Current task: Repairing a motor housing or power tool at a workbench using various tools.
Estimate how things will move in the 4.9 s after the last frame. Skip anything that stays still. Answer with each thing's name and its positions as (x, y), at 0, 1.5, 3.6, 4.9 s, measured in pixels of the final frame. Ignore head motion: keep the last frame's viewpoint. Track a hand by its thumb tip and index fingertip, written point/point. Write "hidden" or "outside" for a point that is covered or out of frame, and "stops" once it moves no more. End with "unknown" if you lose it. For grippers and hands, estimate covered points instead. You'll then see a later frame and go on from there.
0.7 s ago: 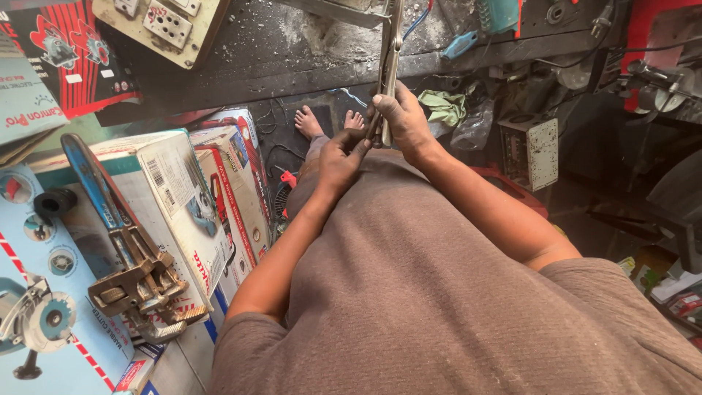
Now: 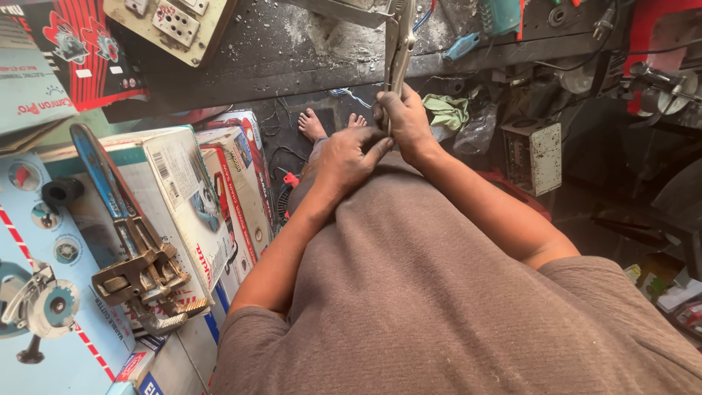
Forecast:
metal locking pliers: (399, 53) hidden outside outside
screwdriver with teal and black handle: hidden hidden (451, 7) (470, 52)
left hand: (390, 142)/(384, 136) (330, 109)/(326, 106) outside (374, 8)/outside

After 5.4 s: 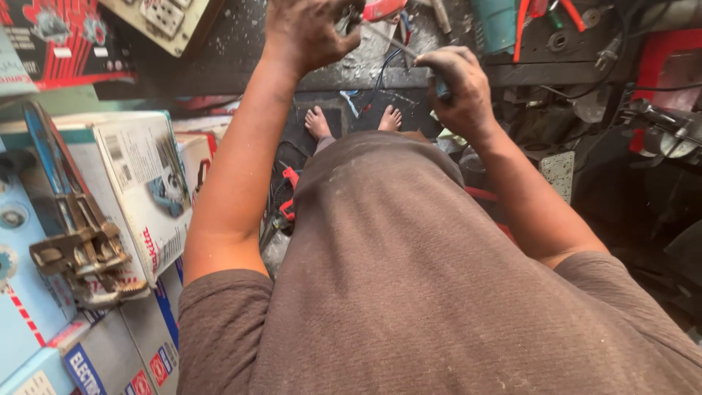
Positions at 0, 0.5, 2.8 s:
left hand: (355, 29)/(352, 8) (358, 26)/(352, 8) (351, 14)/(340, 3)
right hand: (433, 77)/(421, 59) (446, 70)/(429, 56) (413, 60)/(416, 60)

